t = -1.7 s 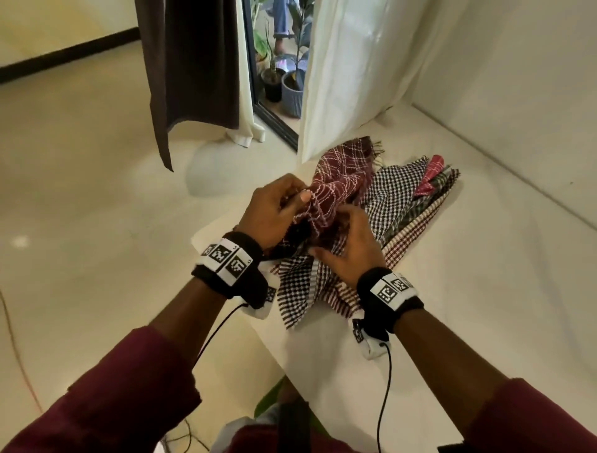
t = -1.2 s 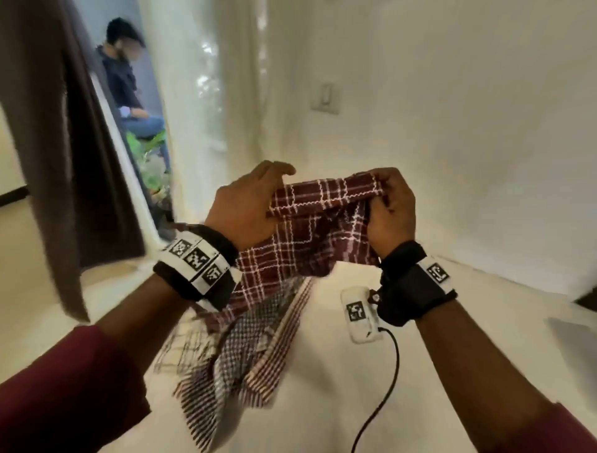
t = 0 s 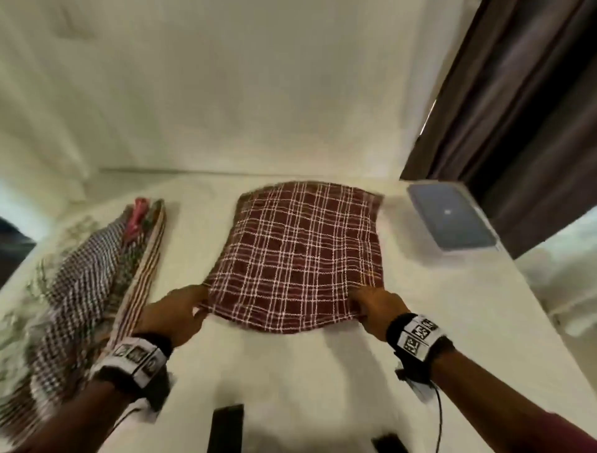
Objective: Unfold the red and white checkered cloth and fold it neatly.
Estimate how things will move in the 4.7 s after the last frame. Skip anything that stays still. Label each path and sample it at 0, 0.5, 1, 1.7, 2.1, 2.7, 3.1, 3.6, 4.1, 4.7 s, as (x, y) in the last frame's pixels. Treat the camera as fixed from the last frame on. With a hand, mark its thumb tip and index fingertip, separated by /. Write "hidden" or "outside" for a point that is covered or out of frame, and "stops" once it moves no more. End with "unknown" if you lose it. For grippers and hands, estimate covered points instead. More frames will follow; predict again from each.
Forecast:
dark red and white plaid cloth: (300, 254) (292, 302) (288, 305) (289, 293) (292, 291) (288, 283) (296, 296) (282, 305) (269, 306) (292, 330)
left hand: (212, 313)/(213, 301) (238, 354)/(228, 350) (249, 265)/(235, 241) (260, 251)/(239, 226) (256, 268)/(244, 225) (261, 264)/(238, 221) (228, 356)/(223, 289) (227, 367)/(225, 283) outside/(208, 376) outside/(234, 430)
right hand: (359, 314)/(349, 306) (328, 353)/(341, 350) (255, 306)/(254, 253) (312, 248)/(336, 215) (243, 292)/(240, 233) (312, 268)/(333, 220) (222, 363)/(228, 281) (326, 341)/(358, 292) (227, 436)/(252, 367) outside/(341, 406)

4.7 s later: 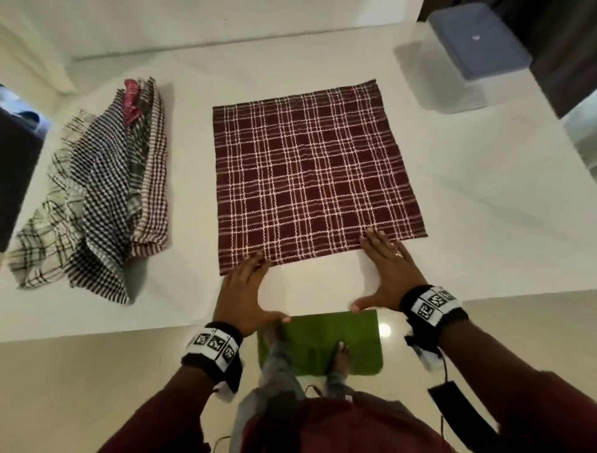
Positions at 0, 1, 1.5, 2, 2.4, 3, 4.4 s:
dark red and white plaid cloth: (311, 173) (306, 178) (310, 169) (302, 163) (307, 160) (305, 164) (304, 144)
left hand: (293, 323)/(270, 265) (235, 175)/(247, 165) (244, 133)/(249, 133) (265, 147)/(243, 106) (265, 211)/(258, 145) (275, 220)/(263, 148) (250, 126)/(256, 132)
right hand: (352, 312)/(363, 237) (395, 163)/(374, 152) (371, 126)/(353, 121) (318, 134)/(326, 103) (295, 206)/(278, 146) (334, 203)/(348, 152) (339, 125)/(329, 121)

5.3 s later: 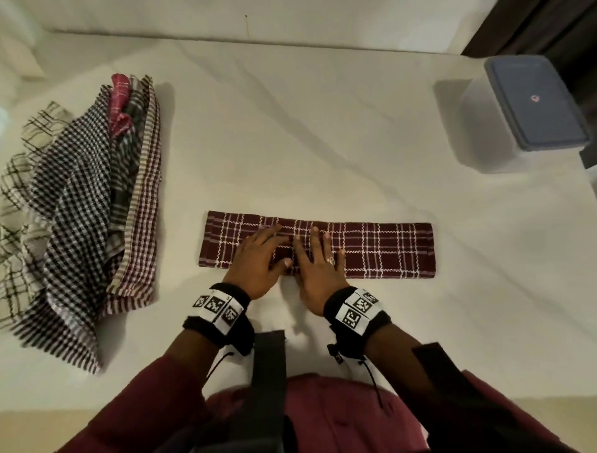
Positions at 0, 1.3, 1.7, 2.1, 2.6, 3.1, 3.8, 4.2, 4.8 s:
dark red and white plaid cloth: (317, 247) (302, 254) (259, 247) (252, 242) (246, 246) (244, 249) (343, 258) (346, 257) (349, 263)
left hand: (289, 258)/(288, 234) (288, 259)/(263, 224) (226, 228)/(249, 224) (227, 255)/(230, 234) (212, 281)/(197, 240) (211, 281)/(205, 247) (308, 275)/(303, 231) (313, 279)/(301, 234) (305, 271)/(303, 251)
right hand: (298, 274)/(299, 236) (391, 245)/(408, 228) (280, 257)/(291, 215) (288, 265)/(243, 225) (282, 257)/(242, 224) (282, 255)/(243, 226) (364, 289)/(353, 230) (328, 268)/(338, 233) (375, 275)/(398, 244)

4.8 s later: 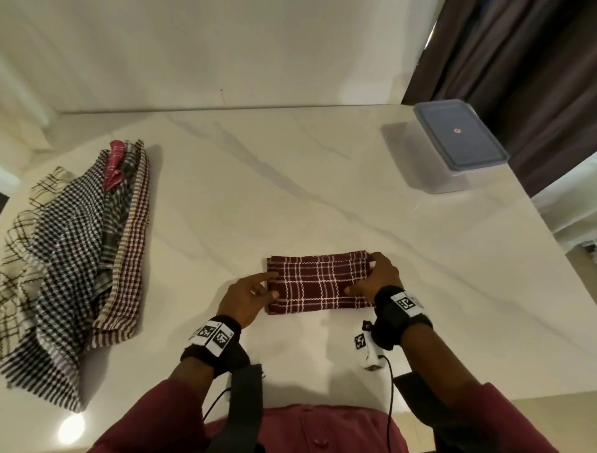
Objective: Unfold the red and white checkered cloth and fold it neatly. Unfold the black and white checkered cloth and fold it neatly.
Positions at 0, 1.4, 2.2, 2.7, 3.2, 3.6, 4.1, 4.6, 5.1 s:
dark red and white plaid cloth: (318, 282) (373, 286) (519, 227) hidden hidden hidden hidden (506, 225) (506, 225)
black and white checkered cloth: (67, 271) (67, 271) (67, 271) (67, 271) (67, 255) (60, 249) (31, 161) (236, 127) (330, 79)
left hand: (277, 292)/(275, 275) (352, 320)/(344, 283) (403, 266)/(403, 242) (188, 313)/(185, 296) (58, 401)/(40, 386) (77, 377)/(51, 356) outside outside outside
right hand: (343, 291)/(362, 261) (352, 315)/(357, 277) (480, 224)/(498, 201) (211, 284)/(210, 273) (9, 393)/(59, 344) (35, 330)/(29, 321) outside outside outside

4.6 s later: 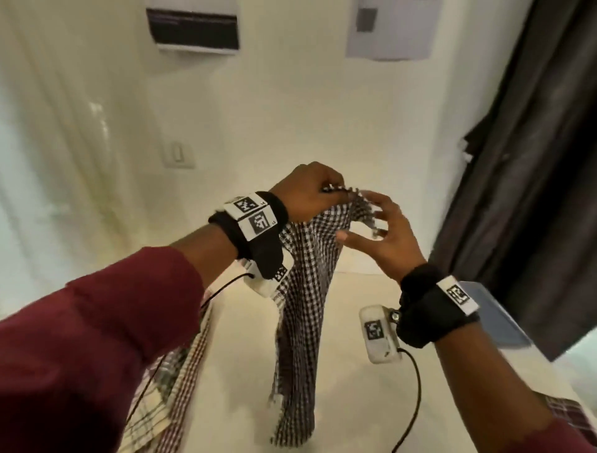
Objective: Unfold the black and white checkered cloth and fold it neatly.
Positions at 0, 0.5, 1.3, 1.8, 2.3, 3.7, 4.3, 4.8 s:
black and white checkered cloth: (306, 304) (369, 275) (338, 268) (291, 379) (304, 426) (335, 411) (336, 411) (339, 414)
left hand: (355, 194)/(337, 206) (323, 209)/(311, 204) (291, 290)/(292, 270) outside/(273, 417) (277, 450)/(270, 445) (287, 376)/(286, 314) outside/(293, 375) outside/(288, 378)
right hand: (338, 235)/(358, 197) (395, 208)/(403, 206) (405, 291)/(386, 276) outside/(352, 426) (330, 431)/(349, 442) (301, 370)/(303, 317) outside/(296, 381) outside/(385, 388)

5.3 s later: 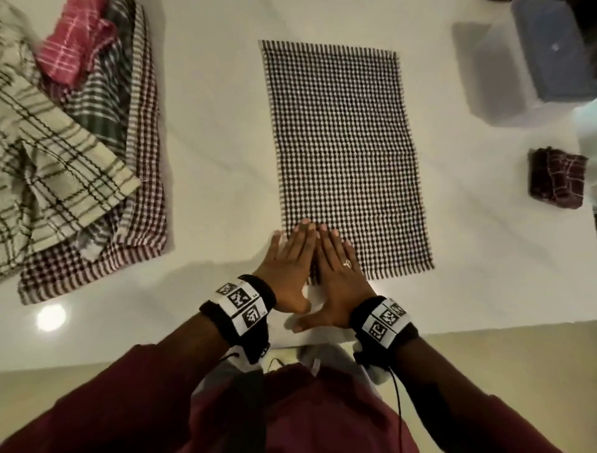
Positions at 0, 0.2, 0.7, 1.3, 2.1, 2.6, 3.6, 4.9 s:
black and white checkered cloth: (347, 157) (352, 164) (370, 193) (383, 218) (354, 166) (346, 171) (354, 166) (346, 131)
left hand: (314, 305)/(311, 229) (342, 308)/(311, 228) (341, 364)/(315, 277) (308, 271)/(315, 273) (289, 106)/(284, 122) (283, 117)/(270, 106) (301, 217)/(300, 214) (326, 138)/(313, 113)
right hand: (291, 329)/(316, 235) (331, 308)/(359, 232) (397, 355)/(404, 274) (436, 262)/(441, 259) (412, 114)/(419, 126) (394, 123)/(403, 113) (405, 219)/(397, 216) (323, 147)/(322, 116)

